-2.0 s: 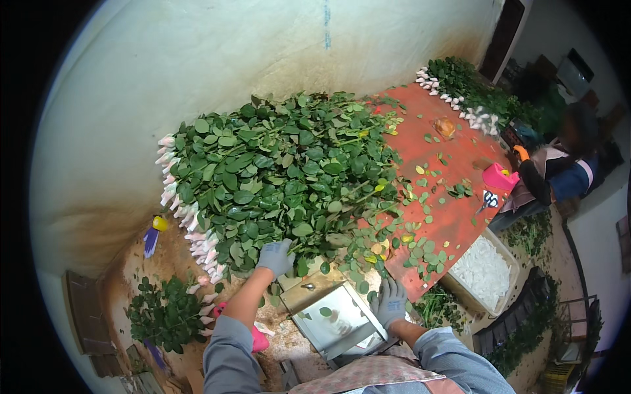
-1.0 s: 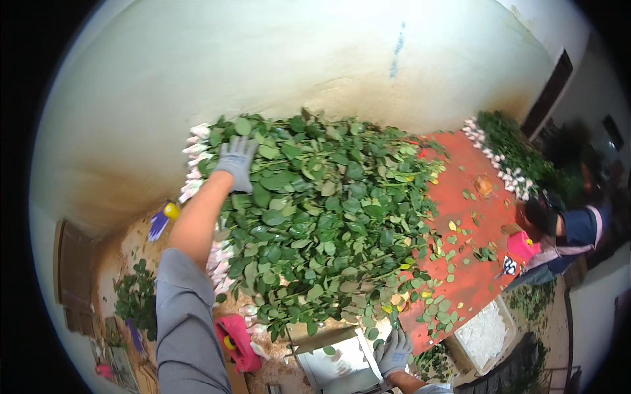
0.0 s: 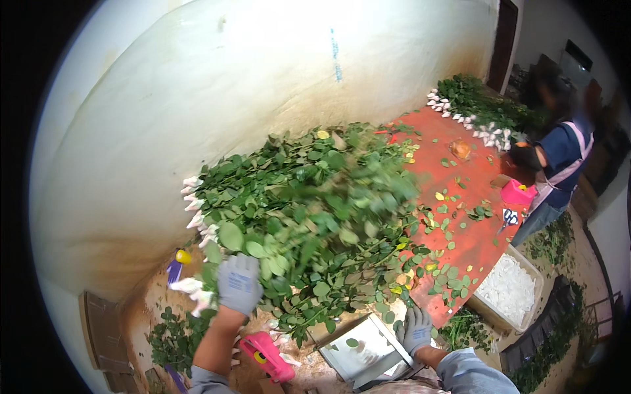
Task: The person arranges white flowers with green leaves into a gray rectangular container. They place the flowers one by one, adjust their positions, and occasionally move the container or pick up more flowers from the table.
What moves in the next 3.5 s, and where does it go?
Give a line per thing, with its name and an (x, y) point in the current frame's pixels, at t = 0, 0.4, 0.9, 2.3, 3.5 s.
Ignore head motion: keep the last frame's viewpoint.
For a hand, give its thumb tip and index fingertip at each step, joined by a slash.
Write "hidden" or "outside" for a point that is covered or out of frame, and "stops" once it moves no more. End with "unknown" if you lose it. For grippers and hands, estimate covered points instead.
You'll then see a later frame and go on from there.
bunch of leafy white roses: (301, 236) (328, 271) (336, 294) hidden hidden
bunch of leafy white roses: hidden (277, 166) (278, 168) (316, 250) (329, 262)
left hand: (252, 278)/(253, 269) (306, 319)/(293, 288) (231, 197)/(223, 155) (292, 296)/(280, 267) (273, 247)/(265, 233)

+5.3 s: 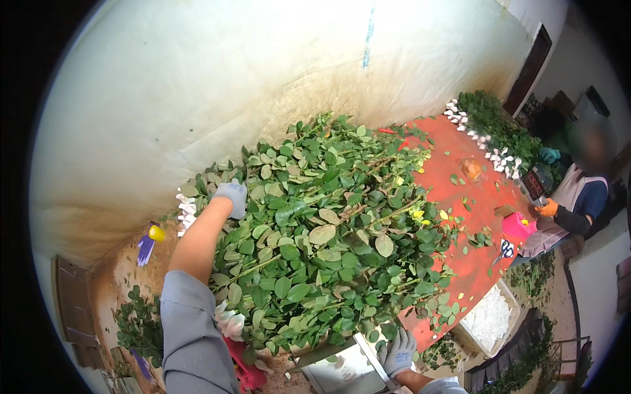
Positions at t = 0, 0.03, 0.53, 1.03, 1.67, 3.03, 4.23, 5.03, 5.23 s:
bunch of leafy white roses: (281, 172) (281, 171) (271, 144) (300, 195) (306, 182) (306, 182) hidden hidden hidden
left hand: (240, 210)/(239, 190) (239, 208)/(239, 194) (214, 145)/(216, 134) (238, 262)/(240, 228) (265, 260)/(256, 226) (249, 280)/(244, 254) outside outside outside
right hand: (382, 349)/(397, 332) (382, 348)/(397, 332) (383, 345)/(397, 328) (379, 342)/(394, 327) (379, 343)/(394, 326) (378, 339)/(393, 324) (410, 384)/(404, 375) outside/(390, 393) outside

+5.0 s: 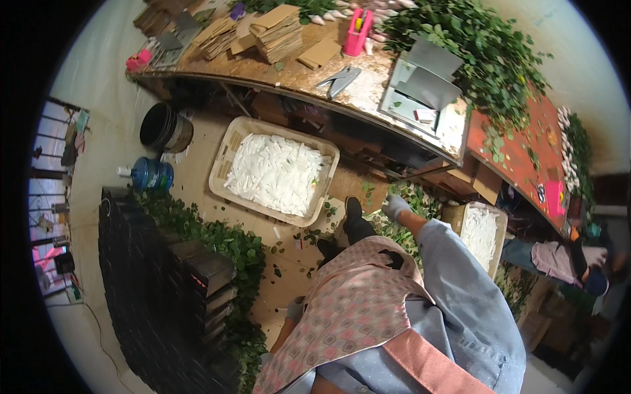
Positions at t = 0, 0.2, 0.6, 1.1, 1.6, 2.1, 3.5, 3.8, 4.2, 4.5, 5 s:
dark gray corrugated wrapping sheet: hidden hidden hidden (337, 139) (318, 181) (407, 214) (437, 71) (427, 63) (430, 72) (423, 93) (416, 98)
gray metal bunching holder: (420, 93) (420, 93) (420, 93) (420, 93) (420, 93) (420, 93) (420, 93) (420, 93) (420, 93) (418, 124) (415, 116)
left hand: (303, 297)/(307, 297) (316, 311)/(320, 311) (333, 332)/(337, 333) (321, 314)/(324, 313) (301, 226)/(297, 215) (348, 216)/(359, 204) (432, 83)/(435, 72) (388, 80)/(389, 62) (391, 99)/(391, 103) (386, 105)/(389, 110) (384, 99)/(384, 99)
right hand: (382, 207)/(387, 199) (348, 179)/(352, 162) (354, 134)/(360, 129) (351, 150)/(352, 150) (324, 184)/(316, 184) (459, 222)/(461, 208) (467, 61)/(470, 64) (459, 56)/(464, 33) (431, 72)/(424, 72) (471, 141)/(468, 139) (466, 132)/(466, 134)

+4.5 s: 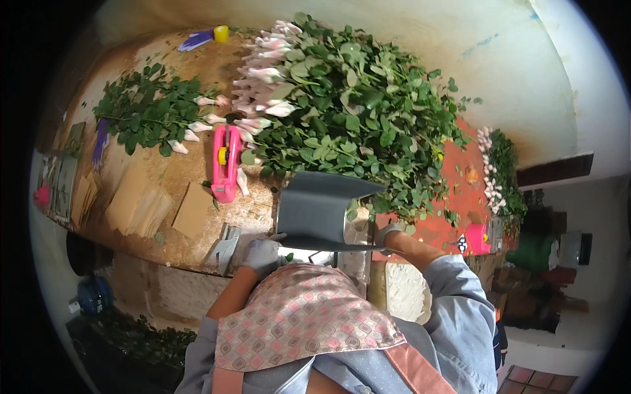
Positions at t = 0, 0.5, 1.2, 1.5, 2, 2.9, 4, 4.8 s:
dark gray corrugated wrapping sheet: (317, 214) (309, 222) (313, 214) (309, 216) (304, 231) (306, 206) (305, 218) (312, 208)
left hand: (280, 248)/(284, 245) (275, 246)/(276, 236) (279, 247)/(277, 236) (277, 249)/(278, 236) (271, 253)/(275, 242) (313, 251)/(312, 245) (295, 192)/(290, 183) (212, 208)/(194, 194)
right hand: (377, 245)/(374, 237) (370, 242)/(371, 237) (357, 239)/(352, 232) (330, 233)/(320, 224) (293, 240)/(283, 219) (290, 230)/(278, 213) (286, 236)/(276, 212) (298, 237)/(287, 214)

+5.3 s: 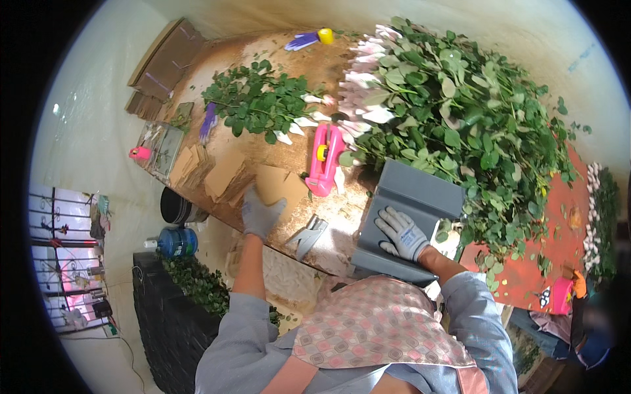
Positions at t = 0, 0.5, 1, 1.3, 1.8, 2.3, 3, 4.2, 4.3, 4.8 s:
small brown cardboard piece: (273, 184) (382, 231) (396, 226) (389, 223) (388, 224) (390, 227) (388, 226) stops
single white rose with leafy stem: hidden hidden hidden hidden hidden hidden (464, 110) (490, 65) (491, 52) (442, 244)
left hand: (282, 201)/(261, 183) (369, 236)/(373, 233) (351, 243)/(364, 236) (342, 244)/(366, 235) (370, 233)/(379, 222) (366, 230)/(368, 225) (363, 233)/(377, 224) (368, 232)/(382, 223) (368, 232)/(382, 223) (369, 235)/(377, 227)
right hand: (383, 244)/(380, 220) (384, 243)/(384, 213) (399, 225)/(400, 230) (392, 224)/(398, 231) (394, 220)/(398, 216) (384, 220)/(383, 212) (456, 121)/(458, 115) (519, 80)/(517, 60) (536, 70)/(529, 43) (457, 256)/(455, 251)

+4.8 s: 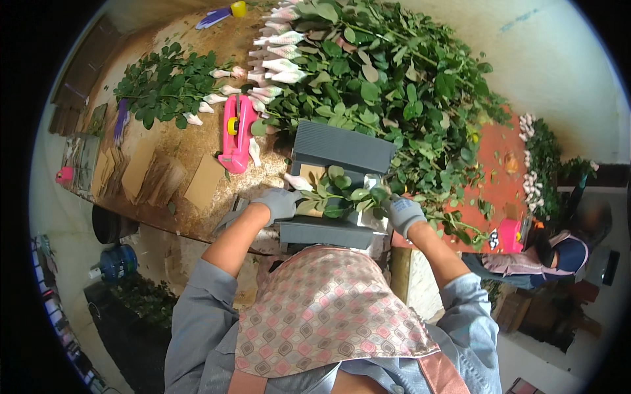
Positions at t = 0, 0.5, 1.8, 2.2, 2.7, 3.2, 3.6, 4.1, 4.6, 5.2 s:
single white rose with leafy stem: (373, 201) (376, 195) (374, 218) (378, 219) (370, 219) (370, 219) (370, 219) hidden hidden hidden
single white rose with leafy stem: hidden hidden hidden hidden hidden (365, 120) (374, 114) (380, 198) (374, 201) (366, 224)
left hand: (294, 205)/(301, 196) (291, 206)/(299, 196) (280, 244)/(287, 208) (305, 240)/(309, 217) (306, 239)/(310, 218) (312, 237)/(308, 227) (310, 235)/(308, 226) (308, 238)/(310, 222) (305, 242)/(305, 218) (309, 226)/(315, 211)
right hand: (391, 210)/(388, 206) (322, 186)/(321, 177) (311, 210)/(310, 208) (311, 212)/(307, 205) (378, 208)/(377, 199) (377, 137)/(378, 128) (399, 125)/(395, 115) (432, 205)/(436, 197) (387, 208)/(382, 197) (316, 204)/(309, 195)

